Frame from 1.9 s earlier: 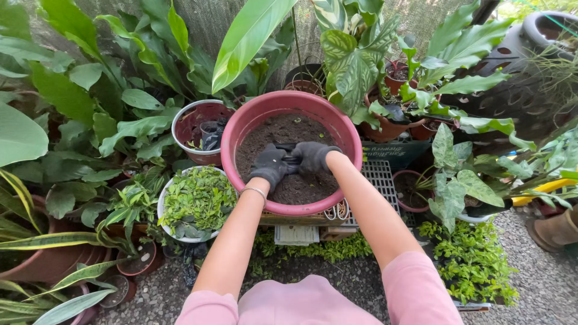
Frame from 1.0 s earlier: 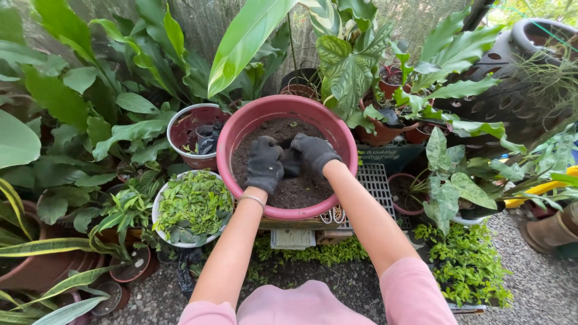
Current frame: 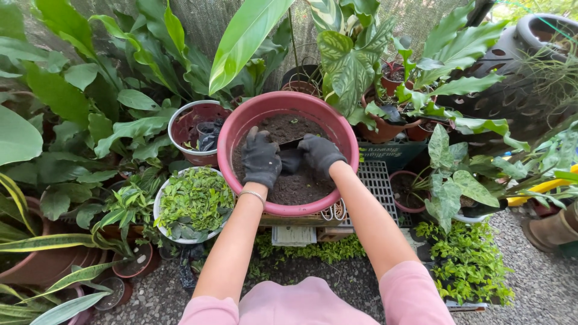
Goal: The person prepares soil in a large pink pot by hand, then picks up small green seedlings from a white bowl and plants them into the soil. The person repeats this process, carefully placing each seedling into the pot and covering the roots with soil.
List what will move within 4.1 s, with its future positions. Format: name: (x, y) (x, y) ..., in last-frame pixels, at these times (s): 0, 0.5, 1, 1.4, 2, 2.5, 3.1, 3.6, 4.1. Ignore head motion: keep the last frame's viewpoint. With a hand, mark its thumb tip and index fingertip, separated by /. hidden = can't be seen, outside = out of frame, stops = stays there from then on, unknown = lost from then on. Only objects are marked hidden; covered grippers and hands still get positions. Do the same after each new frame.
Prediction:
left hand: (275, 156)/(277, 152) (272, 156)/(277, 150) (270, 158)/(277, 147) (266, 153)/(273, 145) (277, 157)/(277, 153) (287, 161)/(283, 144) (284, 160)/(280, 142) (290, 165)/(277, 140) (264, 140)/(261, 148)
right hand: (305, 157)/(295, 151) (305, 154)/(297, 152) (304, 163)/(299, 160) (287, 207)/(280, 199) (313, 189)/(306, 180) (276, 138)/(277, 131) (302, 143)/(301, 138) (304, 207)/(291, 184) (303, 164)/(300, 156)

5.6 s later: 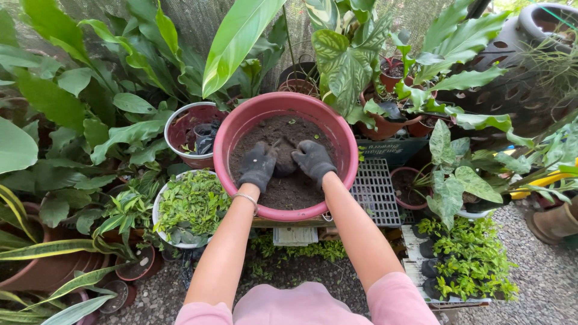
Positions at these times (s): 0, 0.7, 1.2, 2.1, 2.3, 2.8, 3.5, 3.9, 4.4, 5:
left hand: (275, 150)/(268, 151) (261, 141)/(255, 146) (265, 140)/(260, 147) (272, 150)/(266, 151) (267, 152)/(263, 143) (275, 155)/(277, 143) (273, 151)/(266, 147) (269, 150)/(268, 147) (258, 144)/(253, 142) (269, 153)/(258, 151)
right hand: (293, 155)/(299, 154) (288, 186)/(293, 165) (314, 188)/(312, 194) (295, 155)/(300, 152) (297, 155)/(294, 144) (287, 162)/(284, 140) (291, 156)/(290, 144) (290, 157)/(272, 146) (297, 160)/(287, 158) (293, 153)/(285, 149)

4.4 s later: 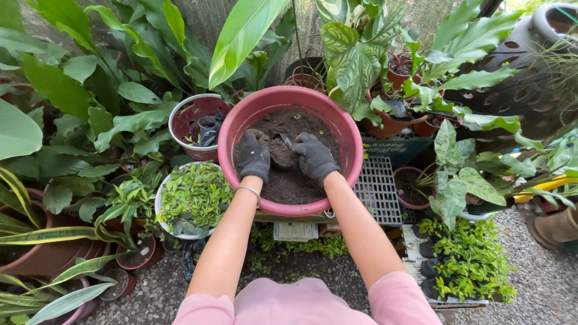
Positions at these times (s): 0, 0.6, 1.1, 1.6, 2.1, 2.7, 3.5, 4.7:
left hand: (264, 137)/(259, 135) (274, 147)/(263, 145) (278, 146)/(266, 147) (278, 146)/(267, 139) (275, 138)/(264, 138) (274, 143)/(267, 146) (276, 142)/(266, 143) (274, 149)/(265, 150)
right hand: (302, 154)/(293, 153) (299, 147)/(291, 143) (298, 162)/(285, 152) (297, 178)/(297, 172) (297, 146)/(305, 140) (300, 146)/(301, 137) (299, 137)/(302, 130) (294, 146)/(300, 148)

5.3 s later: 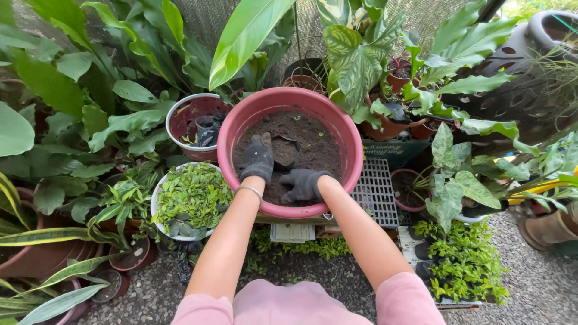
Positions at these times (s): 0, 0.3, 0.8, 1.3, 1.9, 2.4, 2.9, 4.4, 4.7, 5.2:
left hand: (267, 134)/(258, 140) (261, 147)/(262, 144) (261, 144)/(259, 137) (269, 139)/(266, 144) (278, 145)/(269, 146) (272, 137)/(266, 143) (276, 138)/(266, 146) (282, 139)/(279, 136) (283, 146)/(269, 152) (270, 134)/(262, 139)
right hand: (285, 201)/(280, 182) (305, 201)/(295, 197) (282, 144)/(277, 133) (282, 141)/(283, 130) (299, 152)/(305, 154) (306, 143)/(299, 139) (300, 149)/(306, 153) (303, 148)/(300, 143) (295, 158)/(303, 156) (301, 137)/(302, 124)

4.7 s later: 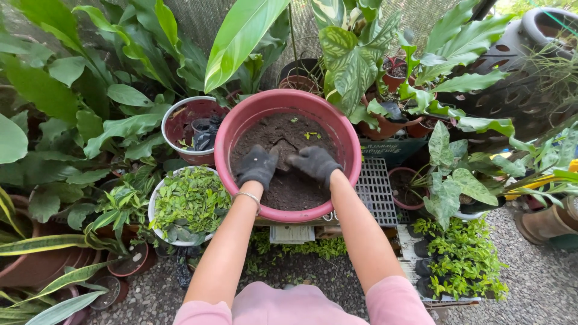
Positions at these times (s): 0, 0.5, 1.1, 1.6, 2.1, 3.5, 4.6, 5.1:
bunch of small green seedlings: hidden hidden hidden hidden hidden hidden (177, 215) (147, 221)
left hand: (277, 148)/(263, 154) (264, 136)/(257, 141) (260, 132)/(258, 137) (272, 139)/(270, 137) (267, 147)/(257, 152) (163, 232)/(167, 228) (188, 225)/(191, 224) (162, 226)/(160, 220)
right hand: (290, 160)/(297, 157) (295, 139)/(296, 125) (291, 172)/(283, 177) (302, 147)/(298, 145) (290, 153)/(296, 154) (168, 217)/(163, 209) (206, 226)/(194, 227) (192, 211)/(190, 212)

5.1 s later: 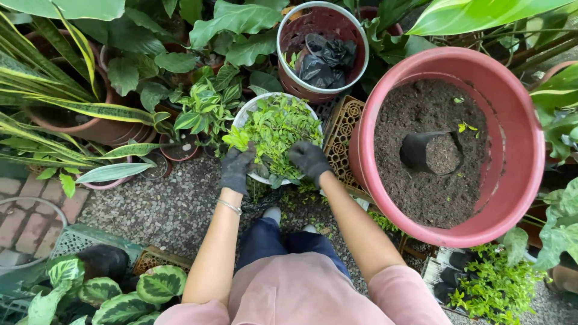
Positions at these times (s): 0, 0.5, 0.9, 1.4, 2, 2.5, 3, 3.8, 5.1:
bunch of small green seedlings: (238, 140) (235, 142) (242, 143) (255, 138) (284, 124) (287, 131) (283, 121) (308, 118) (462, 124)
left hand: (252, 152)/(250, 143) (249, 155)/(247, 148) (257, 156)/(256, 152) (266, 155)/(267, 152) (292, 140)/(292, 138) (288, 145)/(291, 141) (286, 149)/(289, 147) (292, 159)/(294, 139) (434, 134)/(436, 125)
right hand: (291, 152)/(286, 151) (299, 135)/(301, 137) (315, 140)/(316, 128) (290, 141)/(299, 133) (298, 152)/(302, 136) (299, 147)/(298, 142) (305, 140)/(305, 134) (315, 172)/(317, 159) (460, 149)/(468, 138)

